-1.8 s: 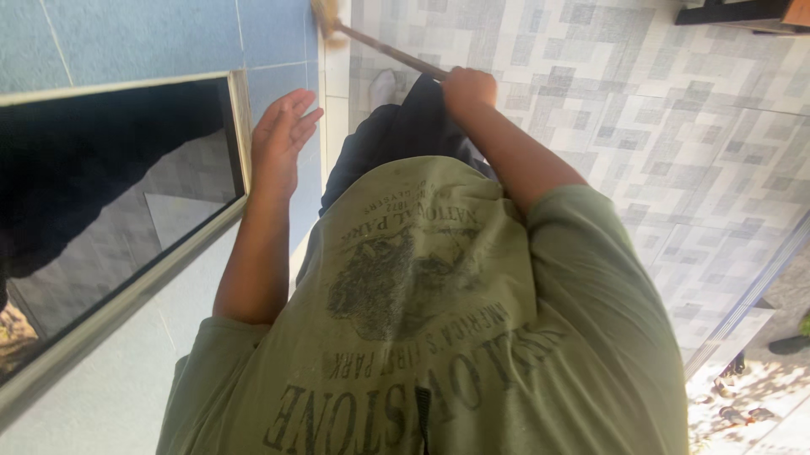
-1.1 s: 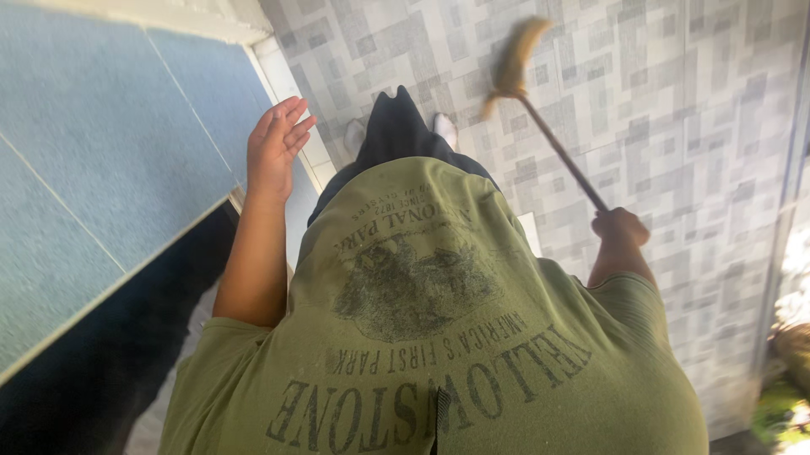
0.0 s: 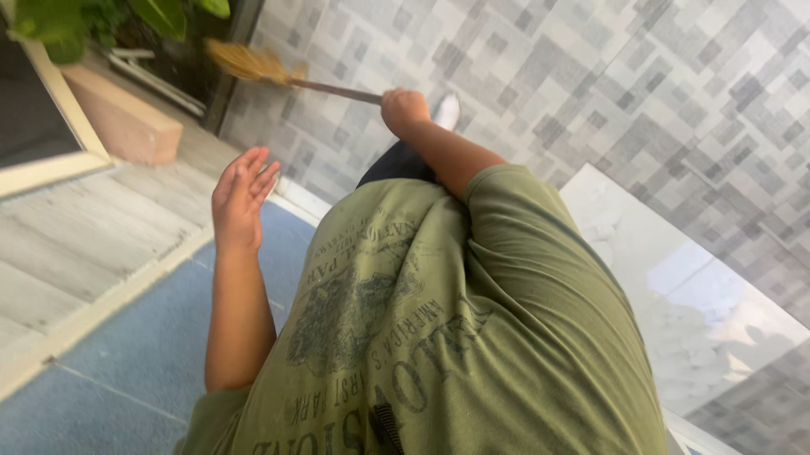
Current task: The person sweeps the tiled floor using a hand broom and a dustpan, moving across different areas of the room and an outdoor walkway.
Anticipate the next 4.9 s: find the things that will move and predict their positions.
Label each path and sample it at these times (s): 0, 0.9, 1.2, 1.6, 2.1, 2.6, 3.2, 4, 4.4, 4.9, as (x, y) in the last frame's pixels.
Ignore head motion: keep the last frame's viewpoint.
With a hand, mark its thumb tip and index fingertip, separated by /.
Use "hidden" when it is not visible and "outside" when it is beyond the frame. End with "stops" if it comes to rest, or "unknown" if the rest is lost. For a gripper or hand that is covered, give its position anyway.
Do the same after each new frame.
straw broom with wooden handle: (304, 83) (536, 99) (443, 150) (453, 120) (486, 104) (521, 39) outside outside outside outside
left hand: (239, 166)/(254, 151) outside outside outside outside outside outside outside outside outside
right hand: (393, 103)/(397, 100) (484, 179)/(491, 188) (394, 262)/(393, 276) (341, 249)/(336, 263) (388, 218)/(383, 233) (477, 91)/(468, 110) (511, 59)/(496, 74) (505, 91)/(500, 108) outside (506, 138)/(496, 164)

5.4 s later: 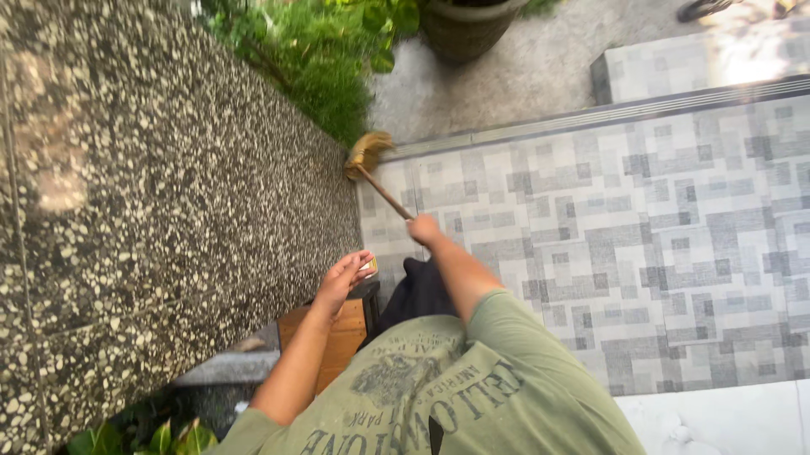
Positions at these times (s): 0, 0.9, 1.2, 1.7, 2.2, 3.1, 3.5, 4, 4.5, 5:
straw broom with wooden handle: (373, 183) (495, 273) (496, 228) (521, 226) (557, 440) (532, 425) (524, 402) (492, 224) (500, 234) (507, 449)
left hand: (356, 258)/(369, 252) (413, 215)/(423, 215) (414, 211)/(424, 213) (415, 201)/(429, 206) (418, 190)/(432, 198) (447, 170)/(454, 175) (465, 151)/(470, 161) (474, 147)/(477, 161) (464, 173)/(471, 179) (471, 189)/(478, 193)
right hand: (405, 219)/(415, 227) (504, 374)/(512, 394) (488, 294)/(495, 316) (515, 333)/(511, 346) (487, 450)/outside (499, 401)/(500, 400) (457, 429)/(453, 433) (434, 270)/(434, 270) (443, 337)/(455, 337) (440, 429)/(431, 432)

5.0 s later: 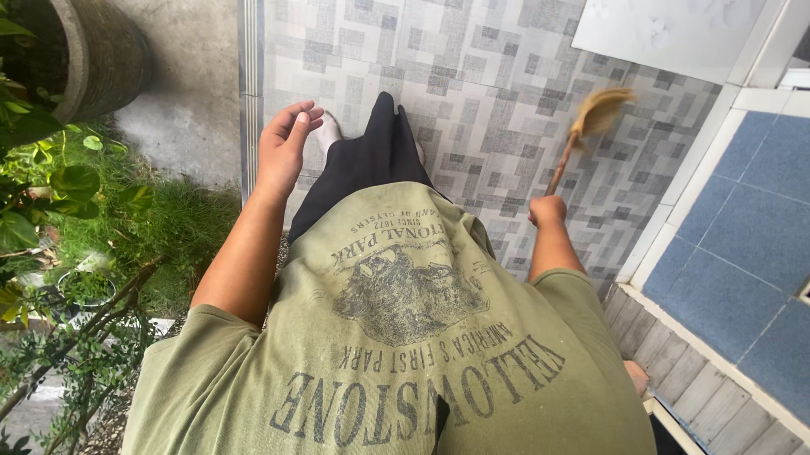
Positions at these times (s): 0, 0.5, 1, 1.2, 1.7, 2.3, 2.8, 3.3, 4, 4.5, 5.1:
straw broom with wooden handle: (572, 142) (310, 99) (352, 72) (455, 94) (430, 121) (263, 93) (445, 56) (489, 39) (436, 10) outside (325, 0)
left hand: (306, 118)/(312, 106) (285, 147)/(295, 137) (417, 159)/(424, 145) (446, 170)/(451, 154) (422, 170)/(425, 158) (394, 148)/(390, 116) (431, 136)/(434, 118) (453, 115)/(461, 96) (420, 95)/(421, 88) (321, 88)/(321, 75) (389, 99)/(393, 87)
right hand: (530, 197)/(530, 204) (391, 167)/(392, 170) (430, 171)/(425, 170) (464, 185)/(461, 184) (416, 167)/(418, 170) (395, 140)/(386, 136) (403, 123)/(408, 117) (419, 89)/(438, 84) (399, 94)/(405, 82) (320, 104)/(316, 84) (386, 86)/(391, 69)

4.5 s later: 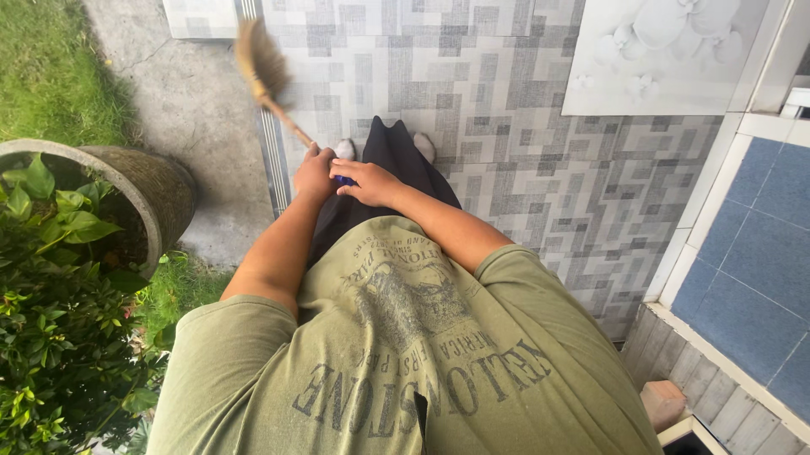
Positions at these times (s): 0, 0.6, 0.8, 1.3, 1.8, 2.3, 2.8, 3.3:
straw broom with wooden handle: (278, 111) (332, 123) (412, 110) (374, 113) (254, 179) (280, 140) (365, 81) (482, 83)
left hand: (338, 169)/(336, 158) (399, 180)/(401, 168) (423, 186)/(430, 171) (398, 180)/(406, 163) (365, 169)/(354, 163) (387, 149)/(375, 142) (409, 143)/(415, 133) (468, 148)/(454, 133)
right hand: (340, 194)/(334, 176) (394, 195)/(396, 179) (403, 198)/(412, 186) (387, 192)/(393, 175) (385, 164)/(380, 155) (399, 143)/(398, 138) (394, 154)/(402, 146) (442, 139)/(448, 140)

